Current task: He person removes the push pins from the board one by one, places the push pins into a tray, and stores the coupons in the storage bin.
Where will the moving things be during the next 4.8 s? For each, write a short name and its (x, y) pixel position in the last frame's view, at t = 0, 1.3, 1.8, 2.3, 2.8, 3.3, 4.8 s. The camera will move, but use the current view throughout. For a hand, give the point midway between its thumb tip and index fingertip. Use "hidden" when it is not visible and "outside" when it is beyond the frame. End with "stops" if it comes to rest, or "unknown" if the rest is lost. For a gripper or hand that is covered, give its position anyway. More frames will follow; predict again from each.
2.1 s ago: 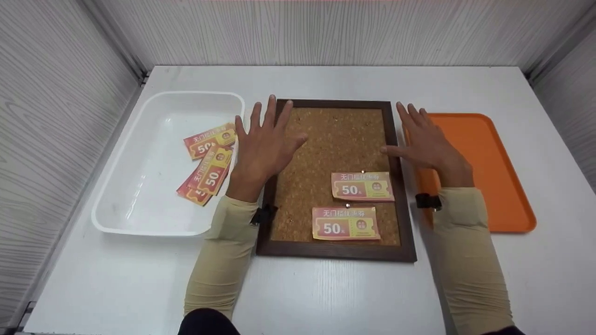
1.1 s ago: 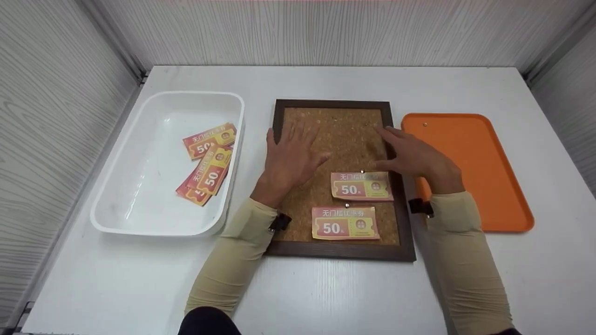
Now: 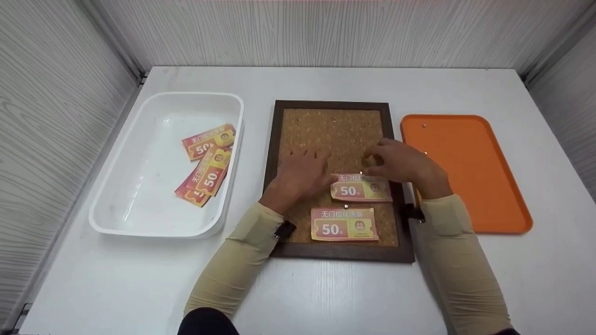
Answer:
left hand: (329, 159) (331, 175) stops

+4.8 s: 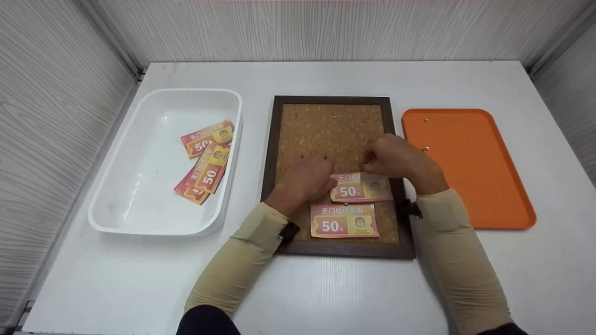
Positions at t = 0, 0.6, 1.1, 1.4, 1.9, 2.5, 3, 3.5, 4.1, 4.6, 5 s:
pink and yellow coupon: (360, 187) (360, 186) (349, 178) (346, 175) (340, 165) (331, 152) (323, 140) (314, 131) (308, 126) (304, 123) (292, 119)
small metal push pin: hidden hidden (374, 154) (375, 153) (378, 151) (382, 148) (387, 145) (397, 141) (403, 141) (407, 139) (410, 140)
left hand: (329, 171) (326, 169) (320, 156) (318, 152) (312, 145) (305, 136) (293, 128) (279, 122) (274, 120) (269, 118) (257, 117)
right hand: (359, 162) (360, 161) (366, 154) (369, 152) (375, 149) (379, 146) (383, 145) (393, 142) (399, 141) (404, 139) (407, 139)

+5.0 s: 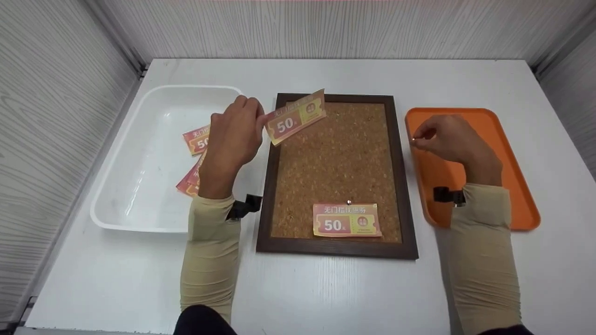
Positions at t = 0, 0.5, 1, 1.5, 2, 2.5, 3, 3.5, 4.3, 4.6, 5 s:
pink and yellow coupon: (295, 117) (269, 109) (236, 108) (215, 113) (210, 119) (206, 128) (206, 140) (209, 135) (218, 130) (218, 130) hidden
small metal push pin: (413, 140) (418, 140) (421, 141) (422, 143) (423, 144) (424, 148) (425, 152) (427, 156) hidden hidden hidden
left hand: (260, 115) (234, 111) (201, 112) (182, 117) (178, 121) (176, 131) (176, 138) (178, 136) (192, 119) (200, 103) (223, 92)
right hand: (410, 139) (413, 139) (416, 140) (417, 141) (418, 142) (418, 147) (419, 151) (421, 152) (419, 146) (415, 134) (402, 118)

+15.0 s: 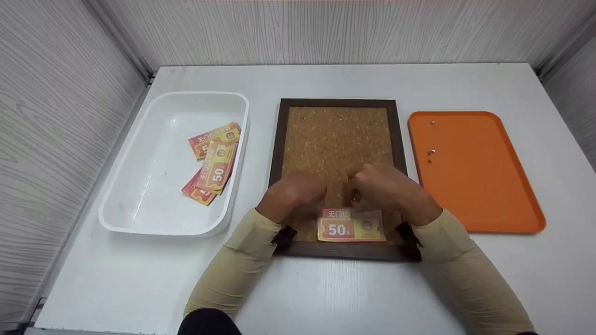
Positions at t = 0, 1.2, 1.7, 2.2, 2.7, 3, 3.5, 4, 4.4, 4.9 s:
pink and yellow coupon: (351, 225) (345, 207) (347, 195) (342, 186) (341, 178) (337, 175) (332, 168) (326, 158) (316, 151) (303, 144)
small metal push pin: (355, 198) (364, 184) (367, 178) (372, 172) (376, 169) (379, 167) (383, 164) (389, 160) (392, 158) (393, 158)
left hand: (314, 202) (314, 182) (322, 170) (320, 161) (317, 154) (311, 150) (304, 145) (297, 138) (286, 132) (270, 126)
right hand: (345, 197) (356, 180) (362, 174) (369, 168) (373, 165) (375, 165) (380, 162) (385, 158) stops

